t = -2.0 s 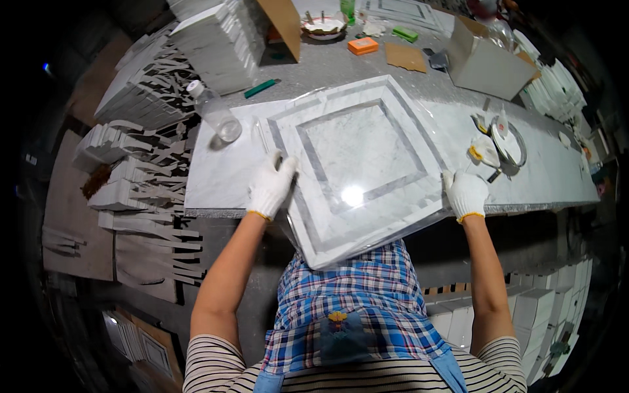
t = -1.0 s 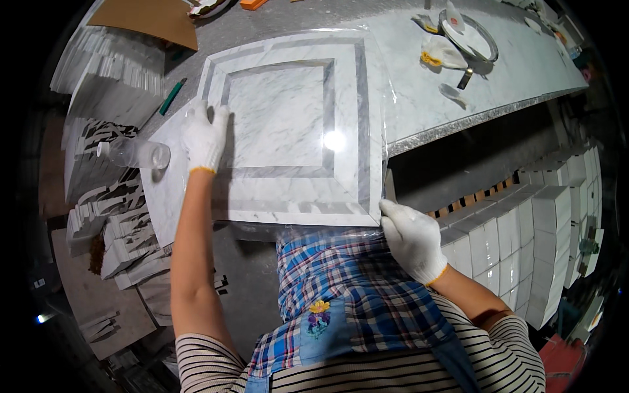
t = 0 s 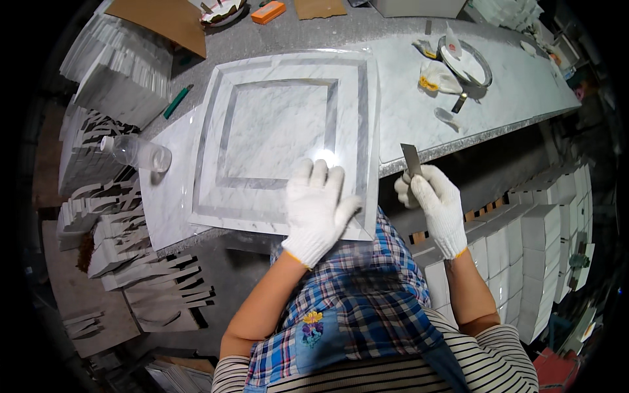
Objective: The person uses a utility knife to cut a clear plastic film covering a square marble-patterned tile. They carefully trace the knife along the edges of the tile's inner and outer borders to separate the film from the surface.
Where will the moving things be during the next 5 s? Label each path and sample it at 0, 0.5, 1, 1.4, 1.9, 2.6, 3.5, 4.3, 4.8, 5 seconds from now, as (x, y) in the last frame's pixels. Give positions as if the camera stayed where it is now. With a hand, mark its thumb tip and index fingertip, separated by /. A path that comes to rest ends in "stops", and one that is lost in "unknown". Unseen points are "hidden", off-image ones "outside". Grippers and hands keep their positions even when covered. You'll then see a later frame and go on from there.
utility knife blade: (411, 161) (349, 86) (380, 70) (377, 71) (375, 76) (374, 82) (372, 76) (373, 93) (371, 99) (371, 108)
left hand: (357, 202)/(339, 173) (400, 233)/(396, 194) (399, 234)/(395, 198) stops
right hand: (416, 178)/(404, 175) (359, 98)/(360, 98) (384, 76)/(387, 69) (378, 78)/(382, 69) (376, 83)/(379, 72) (379, 91)/(380, 79) (379, 84)/(376, 72) (382, 100)/(376, 86) (379, 110)/(375, 94) (381, 119)/(375, 104)

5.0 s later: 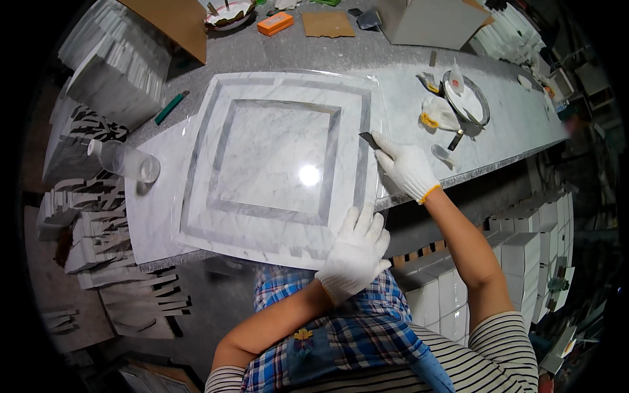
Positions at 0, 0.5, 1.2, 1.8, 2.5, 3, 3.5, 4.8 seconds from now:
utility knife blade: (370, 140) (374, 152) (374, 143) (379, 137) (363, 168) (369, 168) (370, 174) (372, 181)
left hand: (388, 264)/(384, 232) (388, 263)/(383, 232) (389, 264)/(384, 232) (388, 264)/(384, 232) (389, 264)/(383, 232) (388, 271)/(382, 241) (384, 284)/(380, 256) (382, 287)/(378, 262)
right hand: (378, 153)/(374, 136) (382, 165)/(377, 146) (379, 158)/(379, 139) (383, 151)/(383, 131) (369, 185)/(369, 162) (374, 183)/(374, 160) (377, 189)/(376, 165) (375, 197)/(376, 174)

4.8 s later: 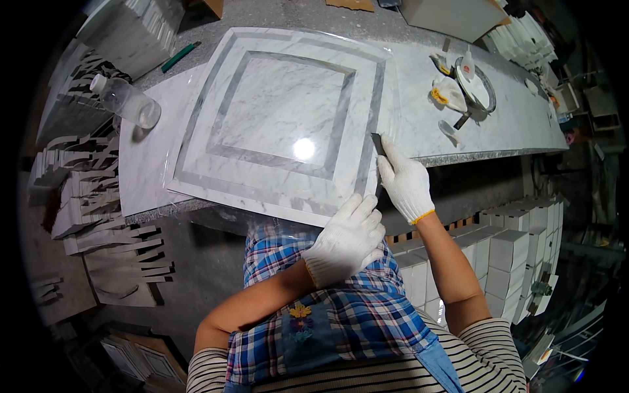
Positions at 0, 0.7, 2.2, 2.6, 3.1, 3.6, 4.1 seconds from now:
utility knife blade: (378, 144) (372, 171) (349, 211) (361, 207) (355, 216) (356, 225) (353, 223)
left hand: (380, 253)/(378, 226) (346, 265)/(352, 258) (343, 237)/(350, 243) (334, 238)/(346, 238) (341, 237)/(350, 243) stops
right hand: (380, 160)/(383, 138) (375, 187)/(376, 163) (366, 222)/(352, 200) (373, 219)/(364, 197) (368, 228)/(358, 204) (373, 237)/(359, 215) (370, 232)/(356, 211)

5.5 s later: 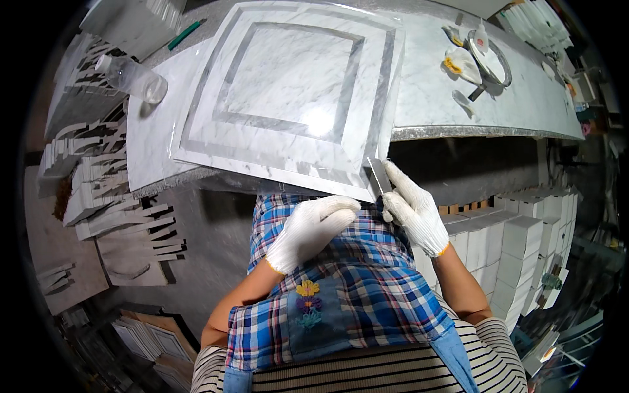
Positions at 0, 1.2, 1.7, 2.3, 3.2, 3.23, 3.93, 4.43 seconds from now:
square marble tile with clear film: (293, 79) (293, 79) (293, 79) (291, 81) (295, 80) (297, 77) (317, 84) (316, 79)
utility knife blade: (379, 176) (439, 148) (434, 122) (350, 138) (380, 20) (382, 19) (423, 53) (436, 90)
left hand: (346, 215)/(354, 210) (417, 165)/(422, 137) (375, 243)/(383, 228) (297, 165)/(309, 178) (278, 173)/(292, 189) (278, 174)/(291, 190) (246, 158)/(252, 180) (222, 118)/(221, 140)
right hand: (386, 195)/(388, 166) (427, 169)/(427, 156) (428, 140)/(422, 136) (364, 155)/(364, 148) (391, 23)/(394, 24) (391, 23)/(395, 24) (430, 61)/(437, 63) (440, 101)/(448, 103)

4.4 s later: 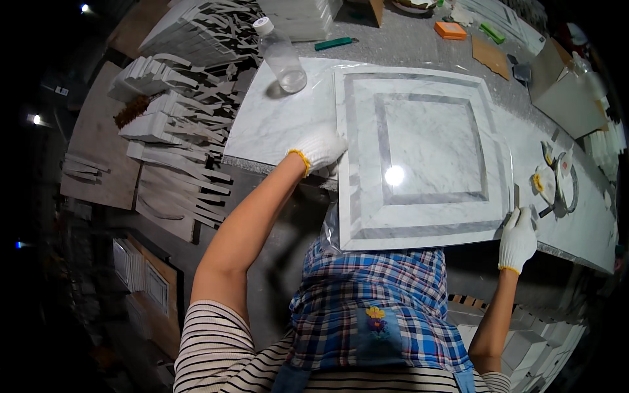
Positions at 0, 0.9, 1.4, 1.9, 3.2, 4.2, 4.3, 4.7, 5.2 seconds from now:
square marble tile with clear film: (432, 147) (423, 156) (425, 156) (423, 155) (414, 153) (415, 156) (415, 155) (417, 152) (418, 158)
utility knife blade: (517, 196) (471, 253) (486, 240) (481, 231) (331, 173) (357, 201) (362, 205) (381, 221) (407, 240)
left hand: (346, 141)/(335, 159) (366, 86)/(340, 97) (389, 58)/(353, 50) (367, 93)/(348, 70) (336, 200)/(340, 202) (340, 207)/(347, 201) (338, 207)/(346, 201) (338, 208)/(346, 200) (342, 215)/(354, 216)
right hand: (517, 207)/(522, 211) (473, 267)/(472, 269) (489, 257)/(487, 261) (485, 249)/(480, 252) (345, 182)/(341, 166) (384, 201)/(363, 192) (388, 206)/(368, 196) (410, 220)/(384, 211) (435, 241)/(412, 228)

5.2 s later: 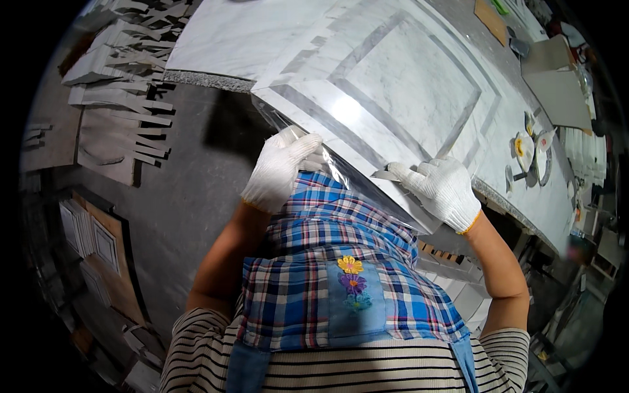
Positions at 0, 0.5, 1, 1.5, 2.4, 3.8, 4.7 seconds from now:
utility knife blade: (384, 176) (405, 195) (382, 165) (405, 190) (437, 200) (494, 132) (496, 104)
left hand: (309, 140)/(322, 142) (333, 156)/(336, 158) (329, 158)/(339, 161) (327, 146)/(334, 152) (323, 150)/(329, 155) (369, 231)/(375, 223) (409, 228)/(430, 210)
right hand: (415, 181)/(393, 163) (433, 201)/(411, 184) (407, 180)/(392, 160) (431, 199)/(411, 180) (445, 216)/(445, 193) (493, 148)/(494, 142) (495, 113)/(499, 107)

